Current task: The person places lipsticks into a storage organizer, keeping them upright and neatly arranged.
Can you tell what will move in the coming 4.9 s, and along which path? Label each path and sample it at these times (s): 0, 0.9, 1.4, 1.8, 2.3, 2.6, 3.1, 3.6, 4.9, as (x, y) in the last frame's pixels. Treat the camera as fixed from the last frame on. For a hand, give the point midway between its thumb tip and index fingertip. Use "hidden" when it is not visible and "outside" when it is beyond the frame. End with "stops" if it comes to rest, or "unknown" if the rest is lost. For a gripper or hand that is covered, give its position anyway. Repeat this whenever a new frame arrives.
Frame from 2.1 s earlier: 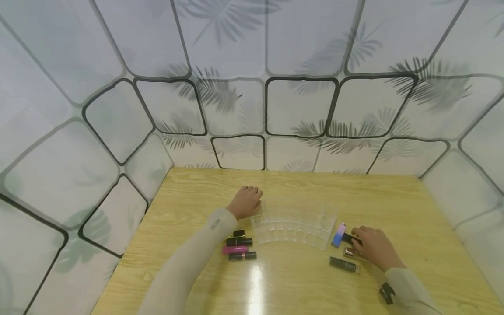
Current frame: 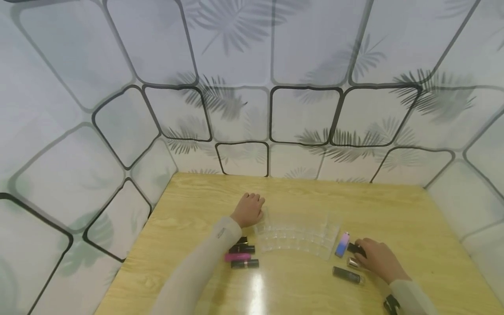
black lipstick tube: (357, 249) (359, 244) (361, 235) (362, 226) (358, 217) (355, 213) (349, 212) (340, 215) (328, 218)
left hand: (261, 206) (261, 206) (261, 206) (262, 205) (262, 205) (261, 205) (260, 207) (284, 199) (318, 216)
right hand: (355, 251) (357, 245) (358, 234) (358, 225) (350, 215) (351, 212) (342, 211) (334, 215) (331, 220)

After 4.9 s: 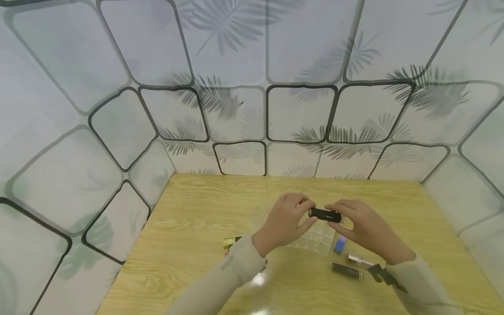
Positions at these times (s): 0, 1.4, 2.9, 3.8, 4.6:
black lipstick tube: (324, 215) (322, 214) (330, 216) (330, 220) (331, 227)
left hand: (315, 213) (319, 223) (267, 196) (262, 198) (262, 198)

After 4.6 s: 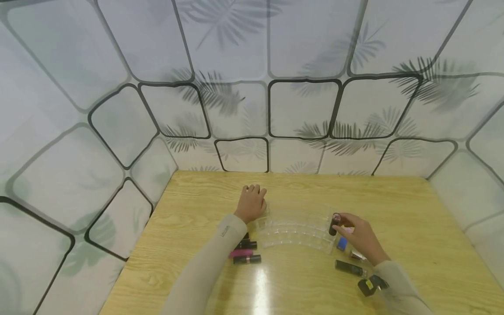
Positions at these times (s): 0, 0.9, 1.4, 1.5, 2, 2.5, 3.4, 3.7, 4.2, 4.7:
right hand: (333, 223) (334, 227) (333, 228) (333, 228) (332, 227) (332, 228) (334, 228) (339, 228) (349, 236) (347, 251)

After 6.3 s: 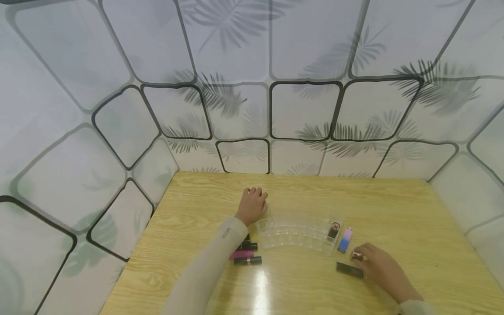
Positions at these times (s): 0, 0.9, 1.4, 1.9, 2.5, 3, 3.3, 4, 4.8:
shiny silver lipstick tube: (361, 257) (361, 258) (361, 258) (361, 258) (360, 258) (361, 258) (361, 256) (360, 243) (357, 237)
right hand: (352, 259) (360, 261) (360, 261) (361, 262) (360, 262) (361, 261) (361, 260) (357, 247) (348, 237)

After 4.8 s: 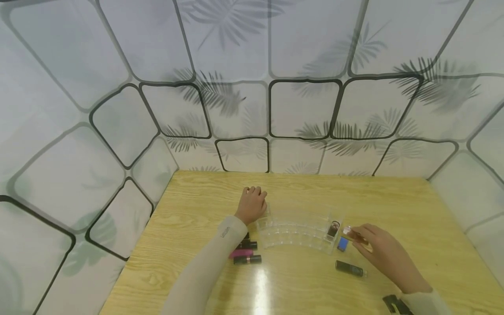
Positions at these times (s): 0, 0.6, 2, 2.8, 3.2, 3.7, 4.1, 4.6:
shiny silver lipstick tube: (356, 236) (346, 235) (333, 234) stops
left hand: (264, 197) (265, 197) (324, 229) (329, 233) (326, 233) (323, 235) (327, 238) (329, 238)
right hand: (348, 236) (340, 236) (332, 235) (330, 236) (331, 236) (332, 237) (330, 239) (327, 238)

